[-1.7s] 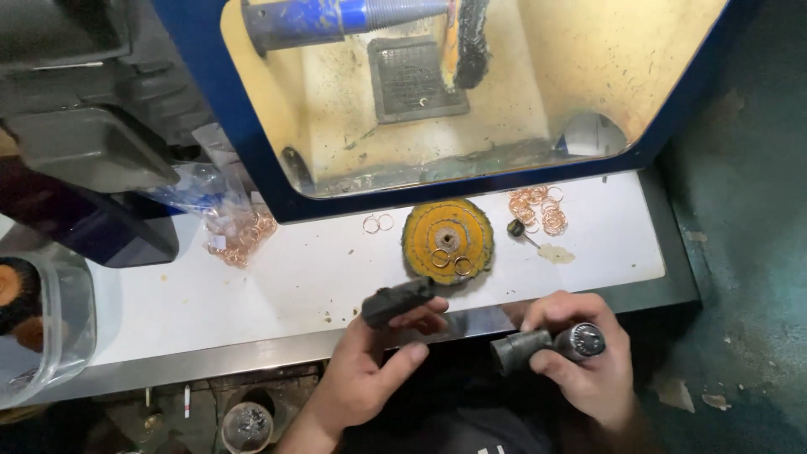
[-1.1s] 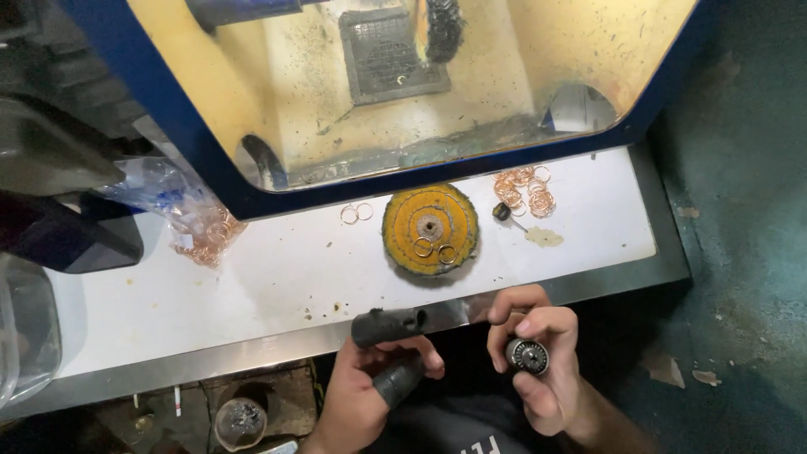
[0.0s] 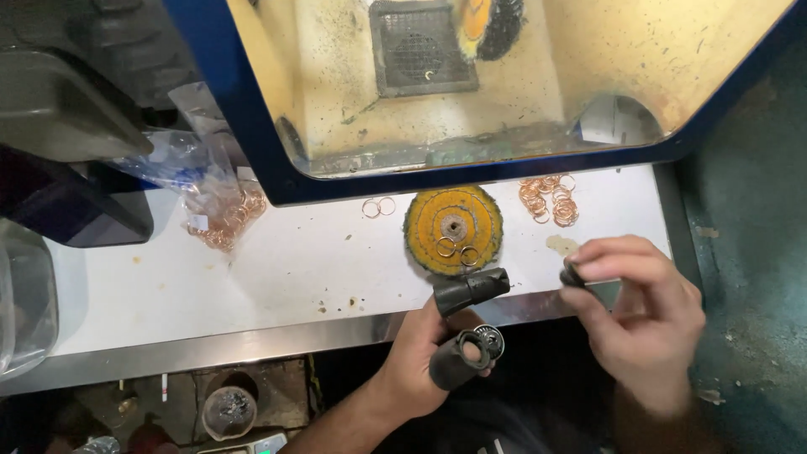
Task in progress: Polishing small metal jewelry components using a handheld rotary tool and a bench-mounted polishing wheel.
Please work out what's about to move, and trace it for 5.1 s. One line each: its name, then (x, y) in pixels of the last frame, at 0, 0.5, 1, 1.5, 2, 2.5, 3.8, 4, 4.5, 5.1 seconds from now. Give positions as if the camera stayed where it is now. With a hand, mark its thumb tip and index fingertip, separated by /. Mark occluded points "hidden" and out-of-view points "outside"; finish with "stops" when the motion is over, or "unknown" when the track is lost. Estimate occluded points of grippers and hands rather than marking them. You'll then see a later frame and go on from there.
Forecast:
grey rotary tool handpiece: (487, 343) (496, 340) (494, 336) (483, 339) (471, 349) (450, 337) (461, 312) (458, 306) (499, 343) (461, 330)
small black and yellow polishing bit: (572, 272) (530, 300) (528, 301) (498, 337) (484, 352) (433, 317) (422, 285) (421, 274) (473, 330) (439, 297)
black-handled chuck key: hidden hidden hidden hidden hidden hidden (513, 350) (515, 348) (534, 313) (574, 301)
left hand: (476, 351)/(497, 288) (485, 337)/(496, 291) (483, 331)/(498, 293) (489, 434)/(511, 344) outside/(501, 411) (457, 334)/(504, 286) (411, 303)/(483, 285) (426, 305)/(476, 290) (472, 365)/(482, 302) (452, 346)/(460, 289)
right hand: (557, 288)/(578, 271) (526, 316)/(546, 296) (517, 317)/(542, 297) (525, 357)/(510, 336) (521, 355)/(495, 349) (607, 196)/(614, 189) (526, 369)/(539, 346) (518, 361)/(533, 342) (540, 335)/(547, 309) (551, 315)/(563, 268)

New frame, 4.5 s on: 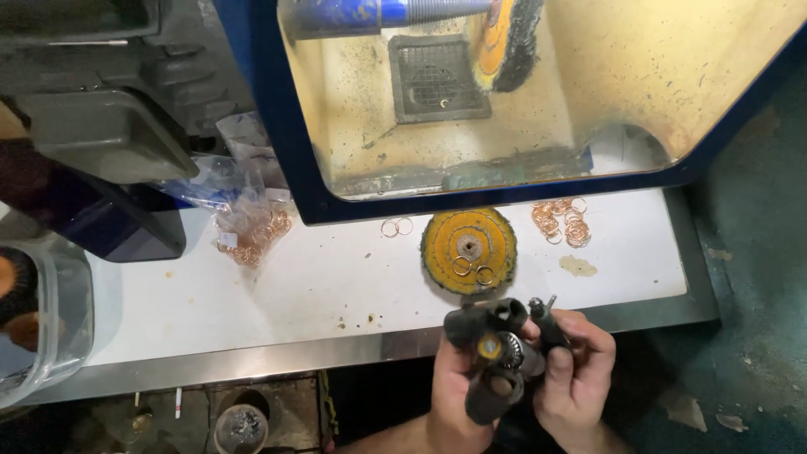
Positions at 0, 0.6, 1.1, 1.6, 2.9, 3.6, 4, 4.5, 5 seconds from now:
grey rotary tool handpiece: (520, 356) (483, 342) (508, 353) (506, 353) (570, 368) (570, 360) (563, 370) (569, 375) (580, 381)
small black and yellow polishing bit: (489, 347) (454, 314) (486, 319) (478, 310) (582, 353) (589, 349) (588, 355) (591, 366) (599, 374)
black-handled chuck key: (551, 330) (590, 320) (552, 343) (565, 328) (615, 387) (610, 392) (613, 402) (613, 400) (610, 410)
left hand: (494, 376)/(502, 317) (475, 357)/(481, 304) (482, 338)/(511, 315) (479, 331)/(508, 287) (561, 394)/(577, 332) (547, 399)/(582, 339) (545, 403)/(584, 348) (535, 393)/(584, 336) (538, 395)/(576, 348)
right hand: (557, 352)/(564, 328) (567, 333)/(579, 287) (503, 336)/(492, 314) (548, 350)/(558, 292) (589, 413)/(602, 361) (587, 406)/(605, 374) (587, 406)/(609, 374) (578, 400)/(610, 367) (597, 383)/(571, 363)

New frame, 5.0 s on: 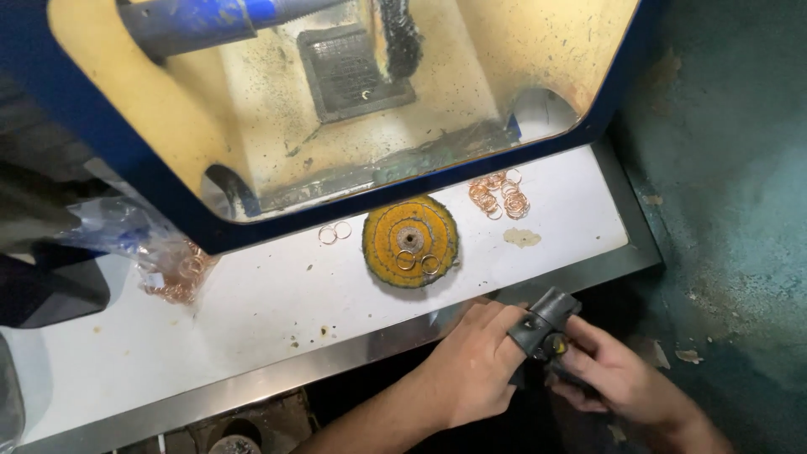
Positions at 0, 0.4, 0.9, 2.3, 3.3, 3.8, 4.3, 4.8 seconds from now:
grey rotary tool handpiece: (540, 354) (420, 360) (488, 345) (422, 244) (475, 231) (448, 237) (452, 234) (488, 263)
small black and yellow polishing bit: (556, 344) (405, 352) (486, 314) (371, 217) (395, 210) (407, 206) (430, 218) (452, 230)
black-handled chuck key: (574, 376) (573, 189) stops
small gold ring: (406, 260) (406, 260) (406, 260) hidden (419, 286) (421, 284) stops
small gold ring: (430, 264) (430, 264) (430, 264) hidden (439, 278) (425, 280) (434, 281) (457, 285)
left hand: (504, 375)/(530, 323) (454, 371)/(444, 349) (468, 395)/(464, 310) (377, 337)/(355, 292) (432, 295)/(407, 268) (425, 294)/(398, 268) (434, 294)/(409, 270) (429, 295)/(408, 265)
right hand: (558, 352)/(533, 335) (567, 196)/(559, 171) (494, 363)/(507, 298) (418, 265)/(418, 227) (438, 270)/(463, 240) (425, 283)/(433, 231) (433, 281)/(443, 228) (465, 287)/(473, 252)

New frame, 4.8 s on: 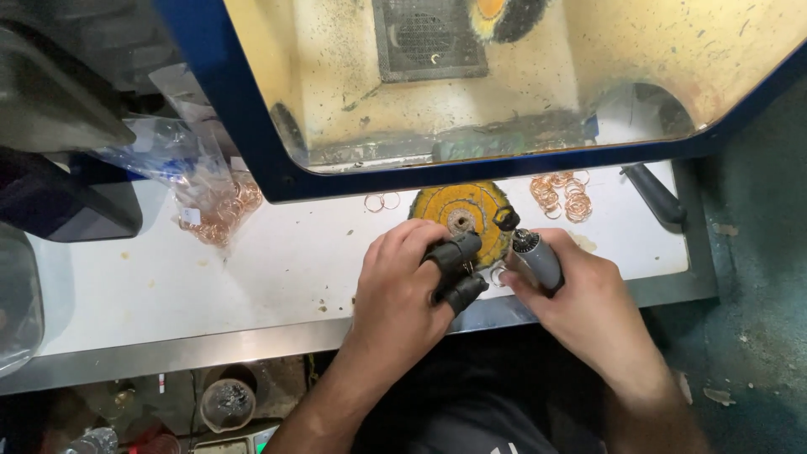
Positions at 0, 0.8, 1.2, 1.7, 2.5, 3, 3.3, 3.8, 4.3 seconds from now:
grey rotary tool handpiece: (538, 260) (554, 250) (529, 223) (533, 219) (543, 239) (524, 243) (533, 235) (536, 232) (541, 231)
small black and yellow polishing bit: (506, 218) (532, 200) hidden hidden (519, 189) (493, 195) (504, 188) (511, 185) (519, 181)
small gold ring: (499, 276) (505, 275) (482, 263) (482, 262) (479, 264) hidden hidden hidden hidden
left hand: (475, 282)/(458, 246) (476, 284)/(455, 253) (479, 284)/(452, 254) (485, 275)/(472, 247) (477, 278)/(471, 247) (471, 278)/(470, 245) (477, 277)/(468, 249) (465, 281)/(463, 257) (461, 285)/(460, 264)
right hand: (508, 280)/(524, 246) (503, 275)/(527, 245) (481, 266)/(516, 213) (484, 265)/(527, 201) (494, 268)/(519, 239) (486, 269)/(506, 244) (487, 269)/(527, 244) (484, 270)/(519, 240) (489, 266)/(527, 231)

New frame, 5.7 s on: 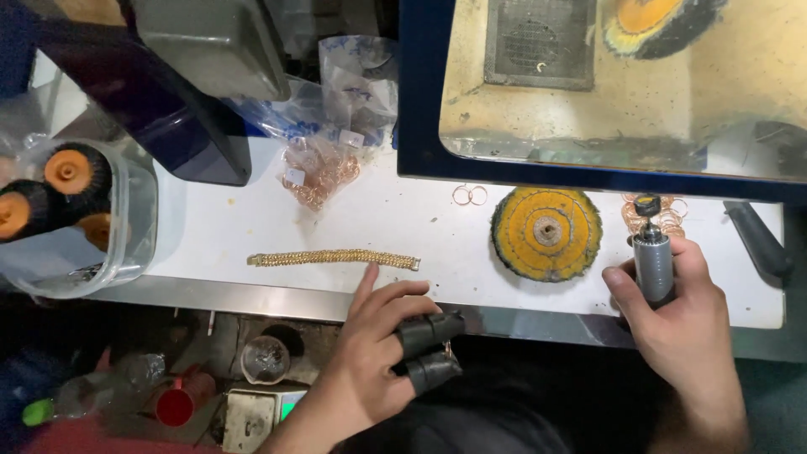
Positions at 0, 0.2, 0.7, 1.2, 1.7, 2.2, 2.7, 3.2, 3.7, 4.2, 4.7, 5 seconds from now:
grey rotary tool handpiece: (653, 267) (657, 267) (658, 268) (658, 264) (639, 260) (639, 259) (621, 248) (644, 230) (641, 222) (671, 245) (631, 242) (641, 242)
small black and yellow polishing bit: (647, 204) (651, 203) (653, 206) (653, 204) (623, 200) (625, 200) hidden hidden hidden hidden (594, 199) (610, 199)
small gold ring: (449, 351) (447, 340) (452, 337) (563, 277) stops
left hand: (459, 364)/(452, 325) (453, 351)/(450, 312) (463, 349)/(456, 312) (567, 298)/(564, 263) (565, 298)/(561, 255) (573, 295)/(564, 258) (555, 287)/(553, 260) (568, 293)/(560, 258) (568, 296)/(551, 268) (568, 295)/(554, 266) stops
right hand: (613, 273)/(644, 249) (615, 272)/(645, 247) (625, 271)/(662, 238) (634, 271)/(666, 242) (587, 286)/(643, 232) (593, 276)/(647, 233) (563, 280)/(626, 227) (626, 230)/(659, 213) (620, 220)/(659, 216) (636, 253)/(685, 225) (564, 282)/(642, 224) (574, 273)/(659, 222)

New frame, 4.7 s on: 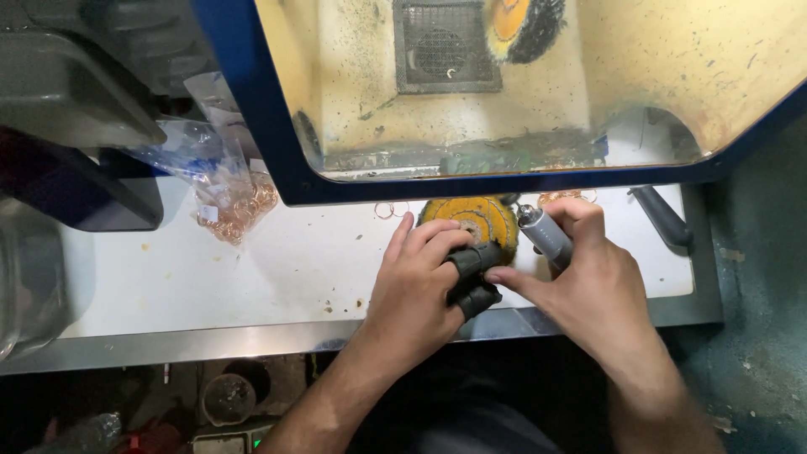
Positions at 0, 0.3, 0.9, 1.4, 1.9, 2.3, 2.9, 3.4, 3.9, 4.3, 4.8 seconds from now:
grey rotary tool handpiece: (546, 236) (555, 234) (590, 265) (544, 276) stops
small black and yellow polishing bit: (508, 198) (523, 196) (545, 245) (493, 273) (487, 276) stops
left hand: (488, 293)/(474, 262) (491, 294)/(479, 264) (493, 293)/(482, 263) (489, 291)/(485, 263) (488, 291)/(487, 261) (489, 292)/(485, 263) (490, 291)/(488, 261) (488, 289)/(490, 258) (490, 292)/(489, 260) (491, 291)/(491, 259) (489, 291)/(486, 265)
right hand: (492, 282)/(554, 217) (500, 272)/(568, 213) (572, 272)/(592, 250) (518, 283)/(540, 261) (515, 284)/(536, 260) stops

